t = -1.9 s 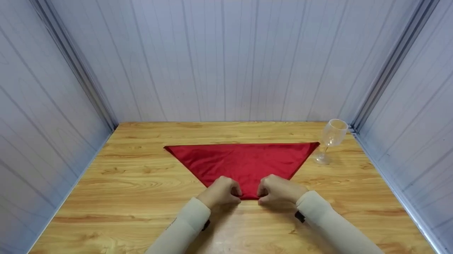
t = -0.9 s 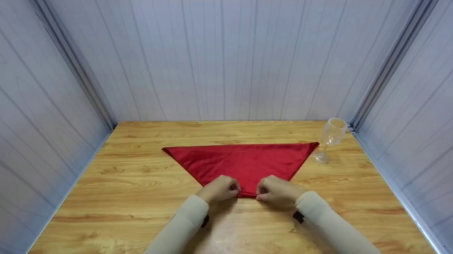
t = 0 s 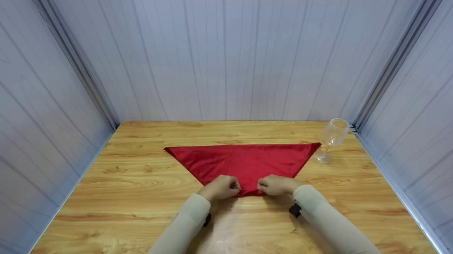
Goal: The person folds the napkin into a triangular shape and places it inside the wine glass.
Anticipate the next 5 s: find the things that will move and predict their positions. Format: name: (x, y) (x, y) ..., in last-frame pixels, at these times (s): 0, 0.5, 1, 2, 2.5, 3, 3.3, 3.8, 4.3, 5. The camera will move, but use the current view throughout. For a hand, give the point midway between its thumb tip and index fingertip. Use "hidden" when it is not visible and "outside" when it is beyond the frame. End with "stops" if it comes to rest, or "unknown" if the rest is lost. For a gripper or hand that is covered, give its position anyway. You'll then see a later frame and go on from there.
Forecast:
left hand: (235, 190) (234, 190) (234, 189) (233, 192) (230, 193) (229, 187) stops
right hand: (258, 189) (256, 187) (256, 189) (257, 195) (256, 193) (257, 191) (257, 189) (257, 182) (256, 179) (259, 183)

